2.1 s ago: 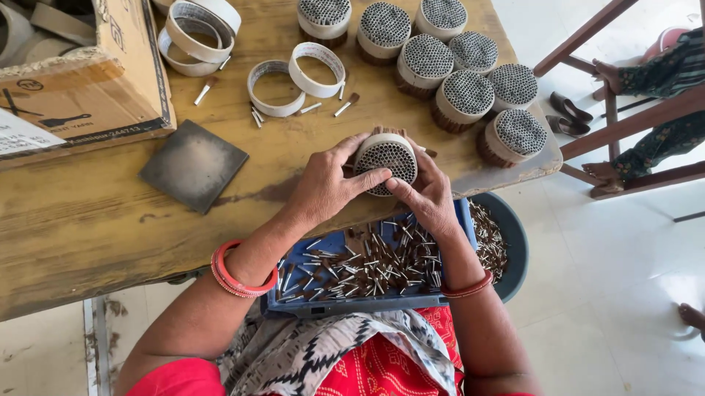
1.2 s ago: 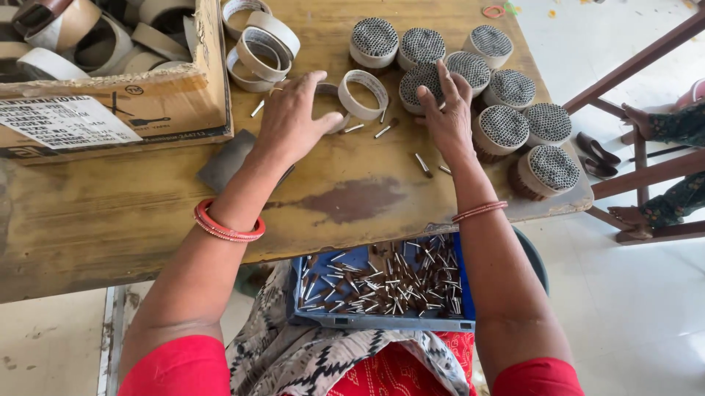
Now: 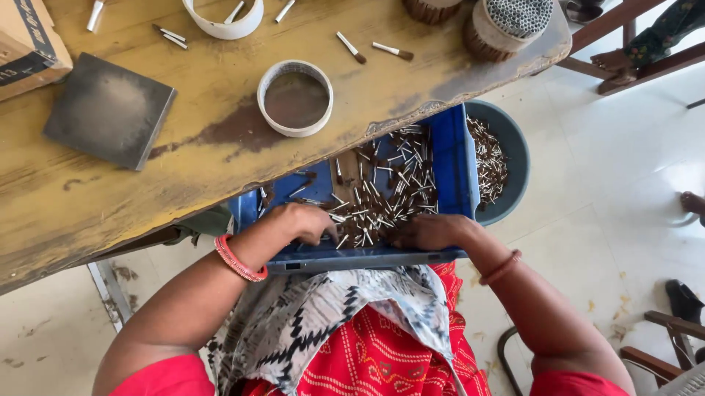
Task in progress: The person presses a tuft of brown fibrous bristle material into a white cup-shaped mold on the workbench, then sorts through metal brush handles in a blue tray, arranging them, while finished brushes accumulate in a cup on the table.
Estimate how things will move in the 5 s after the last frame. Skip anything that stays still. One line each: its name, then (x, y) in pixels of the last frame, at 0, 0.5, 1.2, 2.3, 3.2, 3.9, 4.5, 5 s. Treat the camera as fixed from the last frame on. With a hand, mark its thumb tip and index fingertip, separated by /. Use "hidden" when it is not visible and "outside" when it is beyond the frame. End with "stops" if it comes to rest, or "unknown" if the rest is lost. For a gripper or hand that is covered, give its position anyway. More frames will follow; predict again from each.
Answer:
bunch of small brush heads: hidden hidden hidden (369, 155) hidden (378, 157) (376, 188) (367, 185)
left hand: (313, 239)/(334, 240) (336, 143)/(327, 122) (372, 187)/(361, 139) (366, 160)/(360, 163) (367, 174)/(360, 147) (380, 165)/(385, 157) (387, 198)/(388, 190) (373, 198)/(377, 184)
right hand: (401, 247)/(385, 241) (429, 154)/(430, 154) (361, 146)/(361, 124) (371, 174)/(376, 155) (404, 173)/(401, 135) (385, 182)/(384, 172) (403, 188)/(396, 179) (380, 195)/(383, 170)

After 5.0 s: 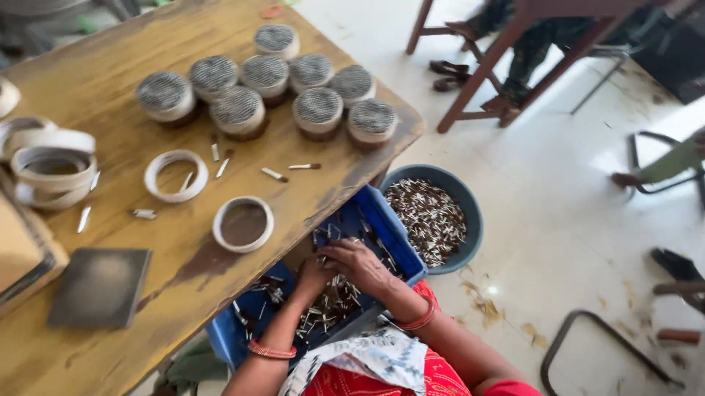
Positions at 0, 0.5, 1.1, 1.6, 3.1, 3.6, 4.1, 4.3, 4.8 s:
bunch of small brush heads: (324, 257) (327, 235) (317, 253) (324, 234) (313, 251) (315, 257) (316, 248) (322, 247) (315, 247)
left hand: (338, 268)/(338, 255) (328, 231)/(342, 235) (333, 265)/(331, 256) (329, 239)/(332, 235) (306, 233)/(318, 229) (315, 245)/(322, 241) (334, 258)/(327, 240) (324, 244)/(328, 239) (333, 258)/(323, 238)
right hand: (331, 261)/(326, 240) (343, 258)/(336, 249) (335, 266)/(320, 254) (338, 250)/(337, 244) (322, 278)/(300, 256) (312, 270)/(308, 253) (324, 245)/(316, 238) (330, 235)/(321, 230) (323, 251)/(315, 244)

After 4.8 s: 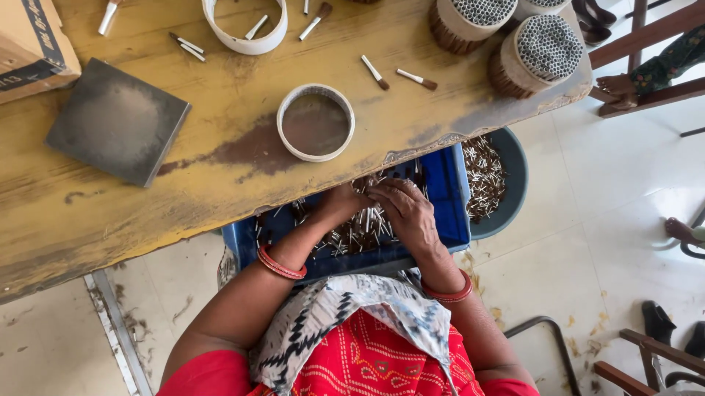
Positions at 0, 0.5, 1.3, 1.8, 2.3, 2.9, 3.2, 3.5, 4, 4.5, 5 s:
left hand: (376, 201)/(374, 174) (378, 195)/(383, 186) (371, 201)/(371, 178) (372, 206)/(375, 185) (368, 205)/(365, 189) (356, 176)/(361, 173) (364, 197)/(373, 180) (367, 198)/(369, 174) (362, 169)/(371, 171) (368, 184)/(370, 172) (371, 204)/(372, 180)
right hand: (379, 199)/(376, 187) (356, 217)/(368, 172) (381, 210)/(375, 196) (372, 220)/(374, 176) (379, 205)/(378, 186) (380, 209)/(381, 191) (374, 211)/(372, 190) (371, 212)/(366, 197) (373, 226)/(358, 211) (361, 230)/(368, 199) (374, 213)/(371, 189)

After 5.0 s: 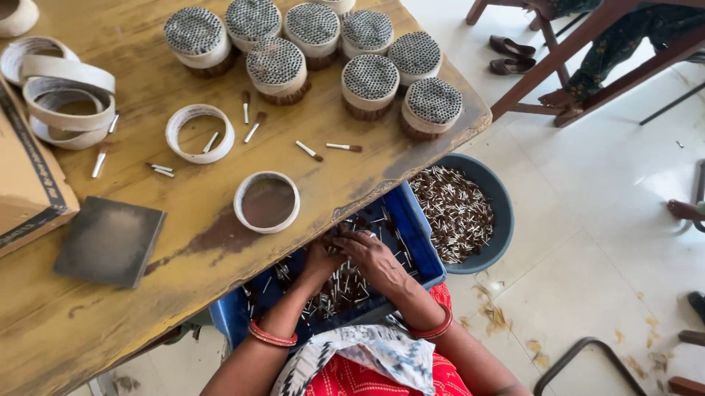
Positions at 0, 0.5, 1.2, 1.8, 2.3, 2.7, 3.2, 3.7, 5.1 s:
bunch of small brush heads: (336, 239) (337, 253) (325, 242) (323, 244) (335, 255) (335, 238) (334, 239) (336, 234) (336, 260)
left hand: (349, 254)/(344, 232) (340, 237)/(343, 227) (342, 244)/(335, 229) (321, 223)/(331, 223) (344, 247)/(350, 235) (343, 243)/(344, 226) (349, 246)/(346, 231) (348, 244)/(345, 234) (350, 253)/(355, 239)
right hand: (346, 261)/(336, 240) (334, 266)/(329, 241) (327, 257)/(319, 247) (329, 266)/(315, 261) (326, 273)/(323, 229) (335, 250)/(330, 237) (335, 245)/(328, 231) (340, 253)/(337, 241) (328, 277)/(318, 230)

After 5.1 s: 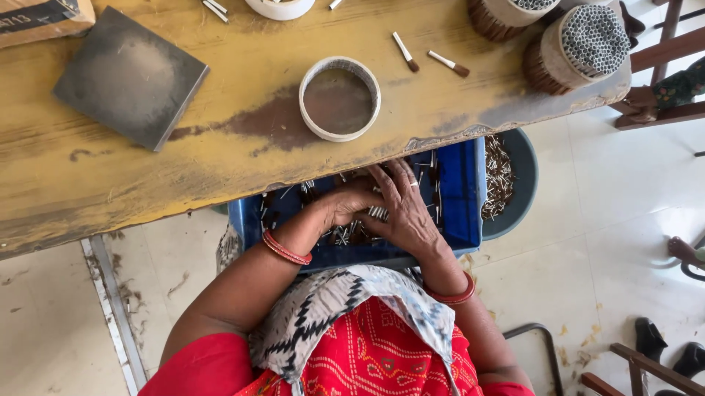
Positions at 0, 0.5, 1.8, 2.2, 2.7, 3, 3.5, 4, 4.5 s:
bunch of small brush heads: (377, 204) (383, 193) (386, 187) (387, 191) (383, 190) (384, 183) (381, 178) (386, 179) (383, 189)
left hand: (392, 201)/(400, 188) (384, 198)/(389, 185) (394, 205)/(394, 189) (391, 181)/(398, 172) (392, 176)/(395, 167) (391, 194)/(393, 170) (391, 185)/(391, 172) (390, 197)/(394, 175) (388, 175)/(392, 164)
right hand: (365, 219)/(377, 166) (367, 219)/(376, 172) (393, 193)/(392, 180) (401, 193)/(401, 179) (403, 187)/(404, 177) (386, 192)/(389, 174) (388, 196)/(387, 183) (388, 193)/(390, 174) (395, 194)/(397, 181)

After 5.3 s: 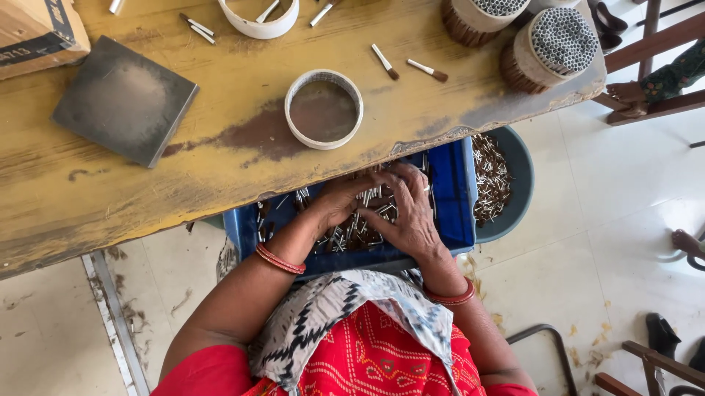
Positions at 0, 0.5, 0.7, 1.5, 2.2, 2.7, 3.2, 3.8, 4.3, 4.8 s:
bunch of small brush heads: (373, 192) (369, 188) (368, 181) (415, 186) (420, 196) (294, 78) (312, 77) stops
blue plastic tray: (350, 207) (350, 207) (350, 207) (350, 207) (350, 207) (350, 207) (350, 207) (353, 205) (359, 210) (375, 203)
left hand: (380, 177)/(383, 164) (384, 206)/(391, 187) (380, 192)/(375, 169) (382, 222)/(387, 209) (384, 179)/(379, 183) (381, 207)/(375, 203) (346, 245)/(339, 232) (320, 160)/(288, 133) (420, 191)/(407, 151) (293, 199)/(290, 169)
right hand: (366, 206)/(378, 174) (360, 216)/(365, 165) (366, 212)/(373, 165) (431, 152)/(417, 162) (430, 156)/(422, 171) (263, 100)/(272, 66) (372, 219)/(381, 217) (385, 257)/(394, 259) (391, 258)/(398, 259) (395, 247)/(401, 250)

